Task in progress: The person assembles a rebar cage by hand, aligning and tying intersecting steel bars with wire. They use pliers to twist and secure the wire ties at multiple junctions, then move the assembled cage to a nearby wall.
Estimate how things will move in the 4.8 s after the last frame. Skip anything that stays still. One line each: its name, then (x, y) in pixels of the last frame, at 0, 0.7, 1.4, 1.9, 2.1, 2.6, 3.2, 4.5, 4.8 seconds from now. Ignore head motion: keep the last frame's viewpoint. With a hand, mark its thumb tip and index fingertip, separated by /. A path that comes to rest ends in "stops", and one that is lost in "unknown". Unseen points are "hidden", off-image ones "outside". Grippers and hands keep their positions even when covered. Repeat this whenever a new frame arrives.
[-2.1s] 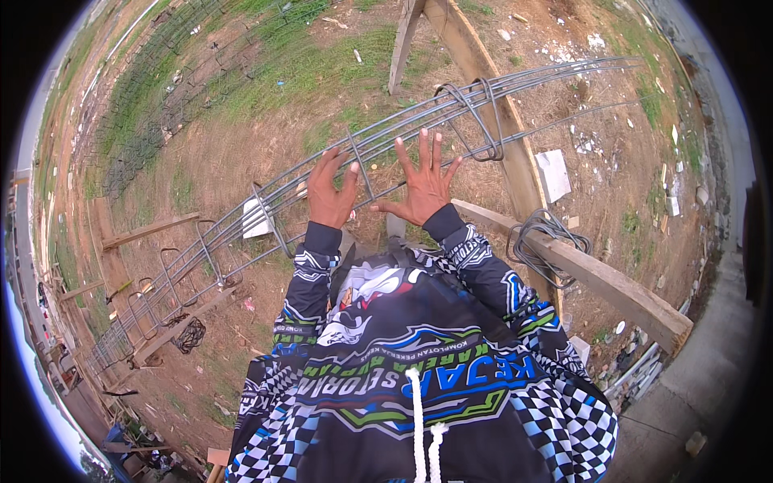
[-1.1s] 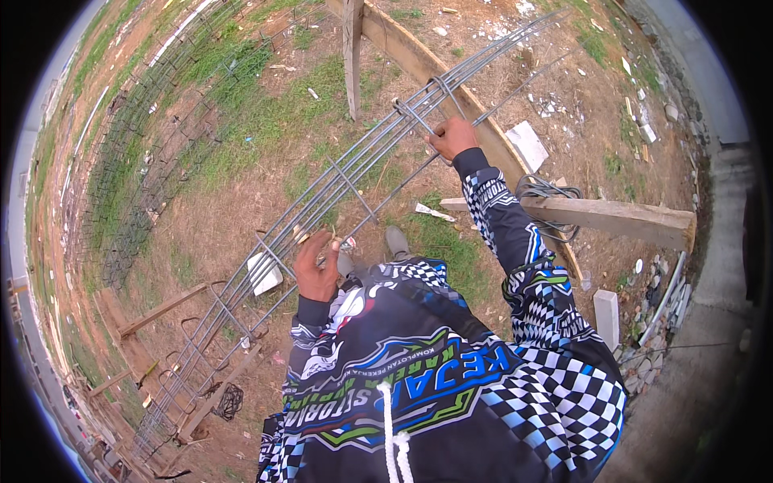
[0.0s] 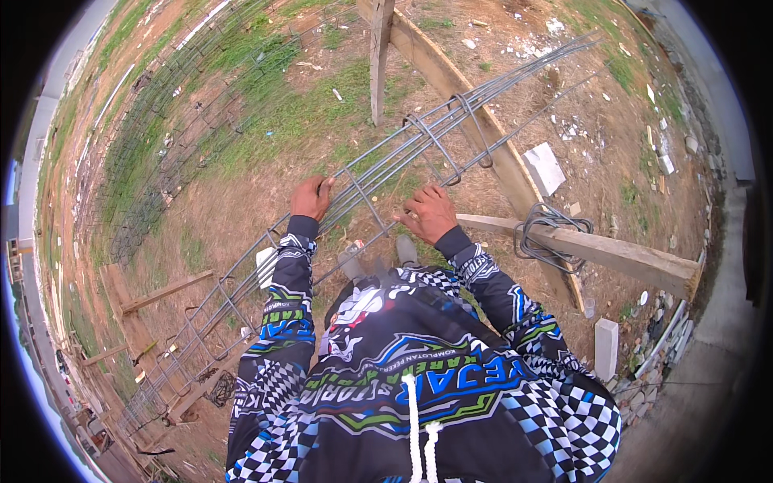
long steel rebar cage: (350, 205) (355, 197) (406, 165) (401, 165) (317, 221) (255, 290) (242, 312) (358, 179) (398, 166)
rectangular steel stirrup: (475, 128) (475, 128) (475, 128) (475, 128) (475, 128) (475, 128) (475, 128) (467, 119) (482, 111)
left hand: (332, 179)/(322, 188) (342, 165)/(334, 165) (437, 108)/(429, 115) (440, 107)/(431, 115) (440, 106)/(433, 113) (356, 141)/(346, 137) (357, 165)/(350, 173) (426, 115)/(425, 110) (417, 112)/(416, 110)
right hand: (398, 217)/(408, 209) (406, 224)/(411, 209) (440, 178)/(459, 182) (444, 193)/(459, 182) (448, 195)/(461, 178) (465, 185)/(471, 168) (464, 170)/(477, 159) (476, 147)/(485, 148) (494, 132)/(499, 134)

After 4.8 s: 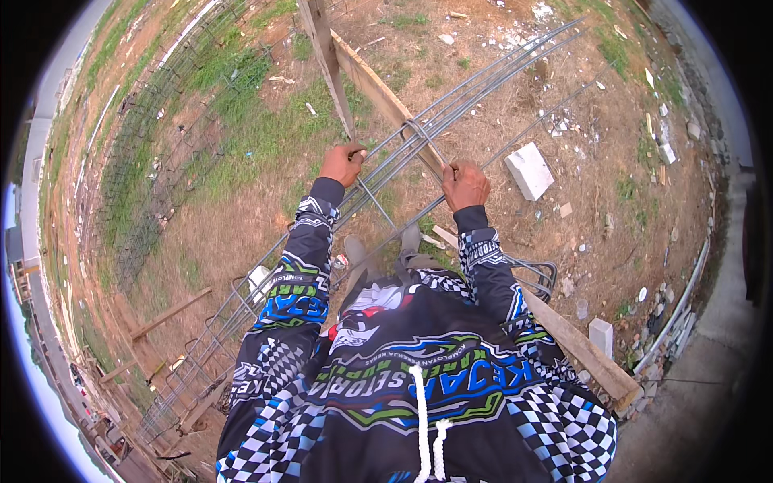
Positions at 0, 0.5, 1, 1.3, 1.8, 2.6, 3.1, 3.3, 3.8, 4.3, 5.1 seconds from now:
long steel rebar cage: (338, 223) (298, 246) (298, 246) (298, 246) (298, 246) (298, 246) (298, 246) (298, 246) (298, 246) (298, 246) (351, 217)
rectangular steel stirrup: (430, 147) (432, 150) (430, 147) (427, 146) (418, 154) (418, 143) (444, 127) (450, 126) (445, 137) (447, 141) (444, 147)
left hand: (362, 154)/(363, 149) (357, 178)/(346, 158) (375, 182)/(365, 163) (391, 213)/(385, 210) (383, 200)/(383, 194) (379, 193)/(377, 184) (379, 194)/(378, 187) (380, 193)/(377, 186) (383, 198)/(379, 190) (381, 200)/(377, 197) (377, 151)/(368, 144)
right hand: (444, 168)/(451, 169) (448, 183)/(455, 174) (438, 163)/(446, 158) (436, 158)/(440, 156) (430, 167)/(431, 168) (433, 157)/(436, 159) (454, 144)/(457, 145) (459, 141)/(462, 138) (452, 146)/(456, 142) (462, 165)/(468, 151) (468, 174)/(475, 170)

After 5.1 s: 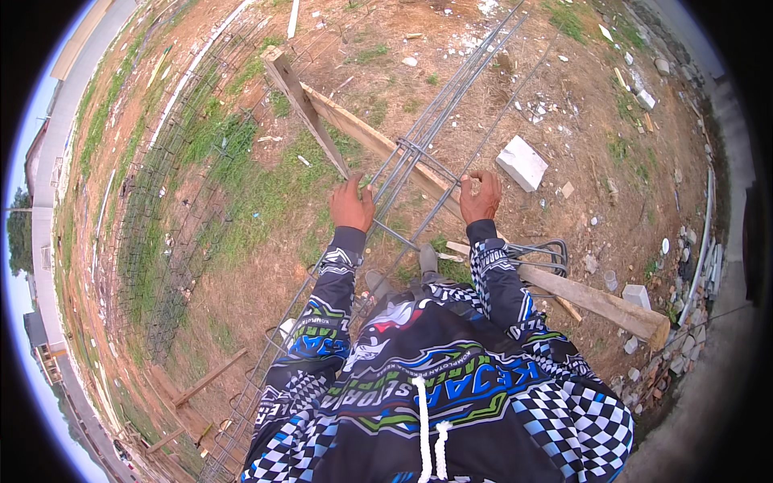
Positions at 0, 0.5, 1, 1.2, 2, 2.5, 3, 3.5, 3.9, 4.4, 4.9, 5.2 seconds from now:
long steel rebar cage: (360, 248) (357, 251) (299, 315) (234, 384) stops
left hand: (370, 183)/(360, 178) (376, 177)/(373, 176) (371, 178)/(362, 178) (306, 218)/(300, 214) (403, 413)/(404, 412) (405, 448)/(405, 445) (387, 460)/(390, 457) (432, 444)/(435, 445) (419, 463)/(421, 462) outside outside outside
right hand: (458, 181)/(464, 176) (408, 240)/(420, 240) (410, 243)/(414, 234) (412, 248)/(414, 232) (362, 359)/(341, 352) (317, 416)/(303, 416) (301, 449)/(297, 445) outside outside outside outside outside

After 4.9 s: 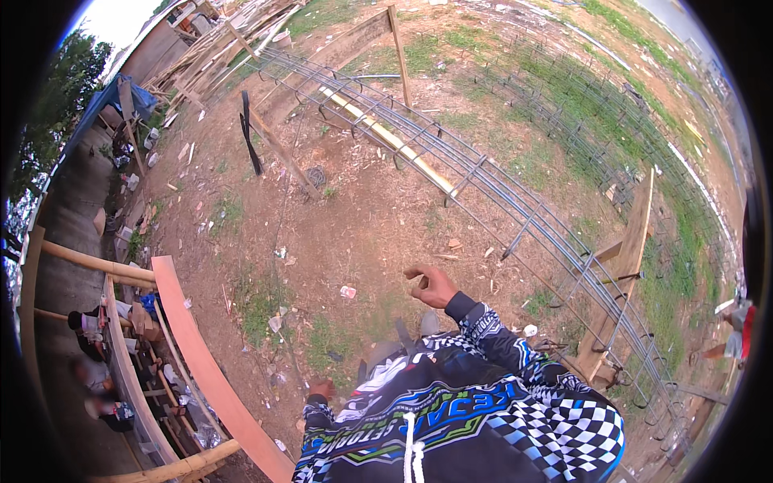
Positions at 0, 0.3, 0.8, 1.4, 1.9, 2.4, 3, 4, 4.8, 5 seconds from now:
left hand: (330, 376)/(332, 380) (293, 262)/(292, 263) (261, 93)/(260, 90) (272, 89)/(271, 90) (275, 94)/(272, 96) (268, 95)/(266, 97) (270, 96)/(268, 99) (259, 94)/(260, 97) stops
right hand: (415, 293)/(409, 275) (413, 254)/(412, 243) (393, 272)/(399, 274) (342, 267)/(348, 271) (279, 282)/(281, 286) (232, 102)/(240, 80) (152, 64)/(141, 50) (303, 238)/(307, 252) (304, 247)/(310, 252) (317, 261)/(321, 261)

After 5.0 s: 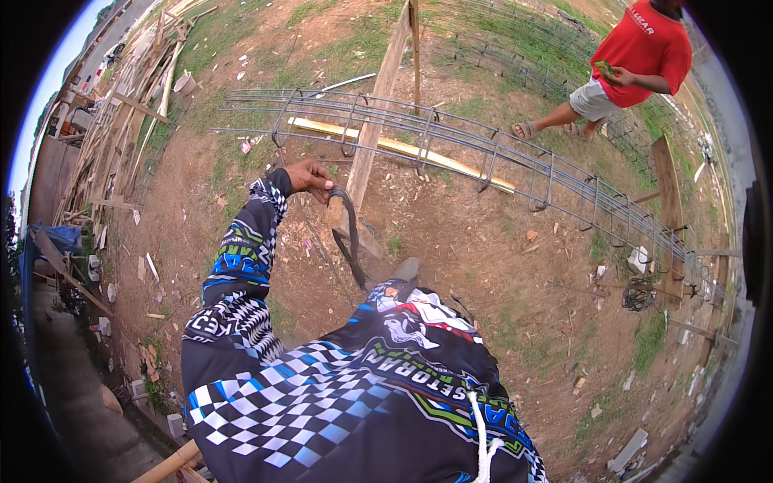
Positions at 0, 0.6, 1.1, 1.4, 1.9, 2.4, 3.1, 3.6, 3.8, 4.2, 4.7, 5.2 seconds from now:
left hand: (340, 176)/(340, 183) (347, 183)/(346, 184) (340, 180)/(342, 180) (332, 181)/(340, 181) (334, 180)/(336, 181) (337, 182)/(344, 181) (336, 179)/(339, 174) (339, 174)/(339, 171) (340, 168)/(338, 163) (327, 108)/(322, 96) (391, 60)/(386, 52) (503, 330)/(507, 323)
right hand: (460, 330)/(459, 326) (459, 328)/(459, 323) (454, 325)/(454, 323) (453, 324)/(451, 325) (455, 325)/(453, 326) (453, 328)/(452, 330) (453, 322)/(453, 323) (452, 324)/(452, 325) (452, 323)/(451, 324) (451, 323)/(451, 323) (473, 312)/(462, 314) (560, 308)/(553, 298)

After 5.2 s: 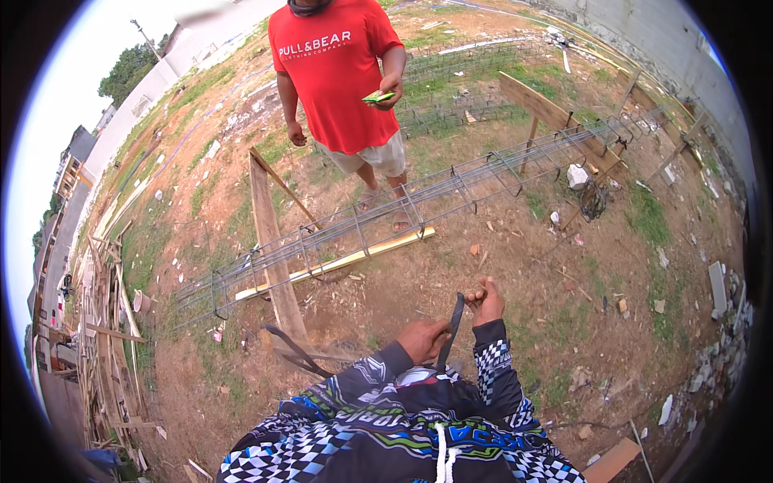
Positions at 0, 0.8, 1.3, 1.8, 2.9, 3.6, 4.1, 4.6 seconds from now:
small white stick: hidden hidden hidden (398, 205) (402, 256) hidden hidden hidden
left hand: (446, 338)/(446, 330) (470, 253)/(473, 244) (479, 255)/(485, 255) (385, 266)/(392, 263) (287, 311)/(292, 305) (321, 289)/(330, 295) (351, 287)/(357, 289) (359, 289)/(366, 289)
right hand: (491, 280)/(480, 279) (479, 276)/(464, 287) (491, 310)/(473, 316) (486, 358)/(484, 361) (407, 262)/(409, 256) (474, 394)/(471, 391) (470, 392)/(466, 383) (472, 379)/(468, 377)

